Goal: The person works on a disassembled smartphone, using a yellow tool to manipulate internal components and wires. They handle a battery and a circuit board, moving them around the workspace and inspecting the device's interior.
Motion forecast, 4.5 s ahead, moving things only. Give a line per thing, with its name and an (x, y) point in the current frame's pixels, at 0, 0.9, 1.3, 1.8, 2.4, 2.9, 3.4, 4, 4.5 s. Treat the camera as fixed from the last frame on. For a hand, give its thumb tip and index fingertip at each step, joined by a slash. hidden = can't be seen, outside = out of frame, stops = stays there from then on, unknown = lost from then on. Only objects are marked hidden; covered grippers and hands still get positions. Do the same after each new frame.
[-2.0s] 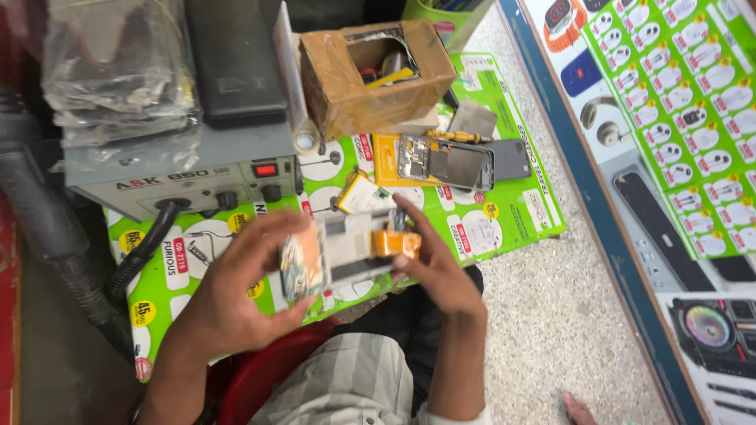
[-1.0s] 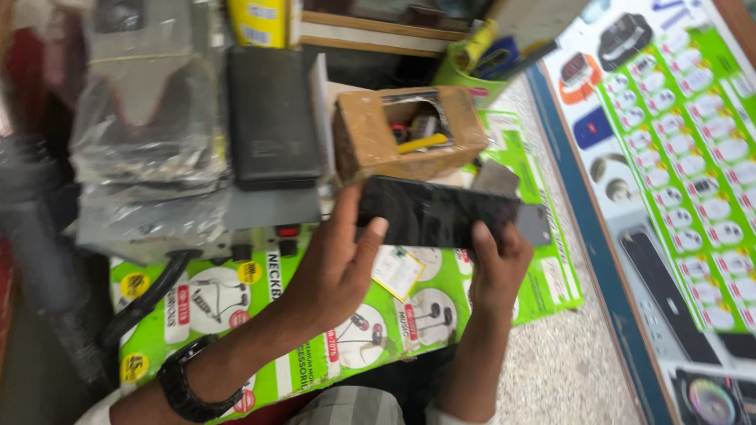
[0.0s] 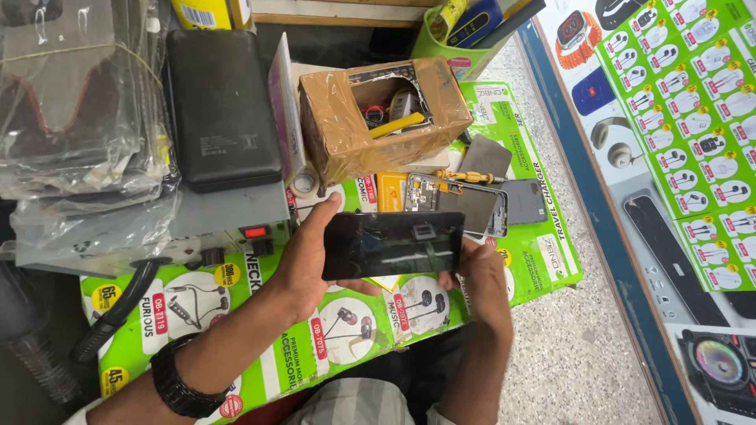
black phone display panel: (393, 244) (384, 240) (389, 239) (370, 236) (369, 239) (366, 242) (372, 251) (368, 248) (367, 240)
long black card with green printed side: (478, 182) (470, 148) (651, 69) (491, 326) (464, 331) (465, 331) (469, 328) (491, 318) (457, 292)
left hand: (330, 194)/(374, 216) (323, 195)/(365, 203) (367, 228)/(369, 213) (368, 244)/(368, 228) (371, 250)/(371, 231) (371, 258)/(369, 237) (382, 272)/(377, 236) (378, 263)/(376, 242) (366, 257)/(364, 235)
right hand: (471, 247)/(444, 255) (505, 125)/(506, 111) (588, 124)/(601, 115) (420, 258)/(429, 245) (409, 276)/(423, 256) (402, 265)/(420, 254) (400, 257)/(413, 248) (395, 242)/(414, 242) (405, 241)/(411, 233)

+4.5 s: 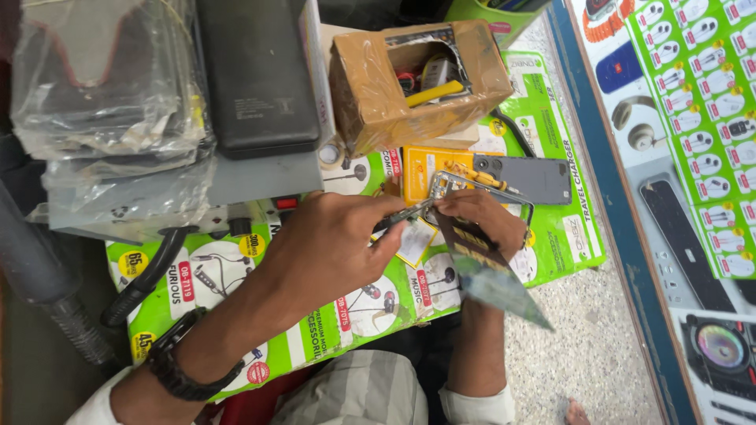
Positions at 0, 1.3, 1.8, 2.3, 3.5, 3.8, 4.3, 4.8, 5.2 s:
black phone display panel: (404, 215) (402, 219) (399, 217) (399, 223) (412, 248) (390, 254) (392, 262) (392, 263) (399, 266)
long black card with green printed side: (490, 274) (502, 306) (519, 296) (498, 309) (537, 174) (506, 196) (524, 221) (497, 204) (514, 205)
left hand: (403, 233)/(401, 210) (404, 233)/(401, 212) (398, 228)/(394, 210) (403, 240)/(400, 223) (406, 204)/(400, 174) (344, 154)/(411, 171) (346, 154)/(417, 190) (372, 163)/(424, 190) (375, 174)/(433, 194)
right hand: (437, 218)/(446, 210) (430, 220)/(446, 217) (426, 210)/(441, 211) (425, 225)/(439, 220) (454, 232)/(466, 219) (443, 241)/(451, 229) (443, 265)/(453, 252) (434, 256)/(441, 242) (443, 248)/(449, 244)

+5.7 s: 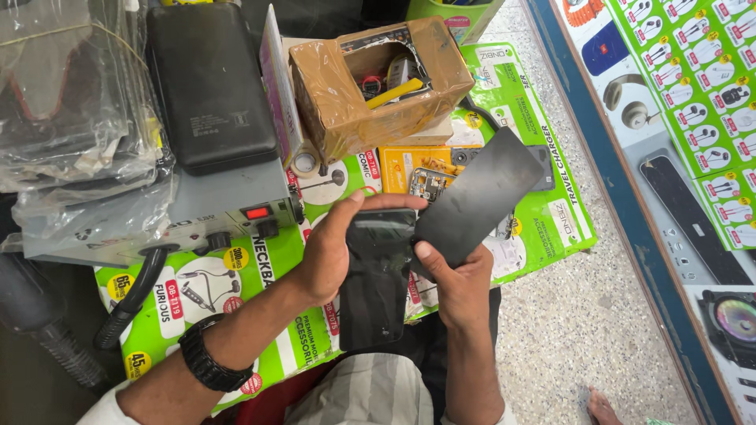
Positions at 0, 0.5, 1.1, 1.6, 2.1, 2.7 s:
black phone display panel: (376, 277) (372, 282) (373, 286) (371, 288) (365, 290) (365, 300)
long black card with green printed side: (478, 201) (488, 221) (499, 261) (503, 280) (487, 241) (467, 231)
left hand: (357, 190)/(418, 207) (364, 195)/(421, 223) (380, 216)/(430, 246) (386, 217)/(431, 248) (384, 220)/(419, 243) (392, 212)/(426, 242)
right hand: (425, 244)/(431, 232) (433, 243)/(440, 230) (427, 259)/(438, 250) (431, 261)/(440, 250) (428, 260)/(439, 251) (425, 259)/(432, 242)

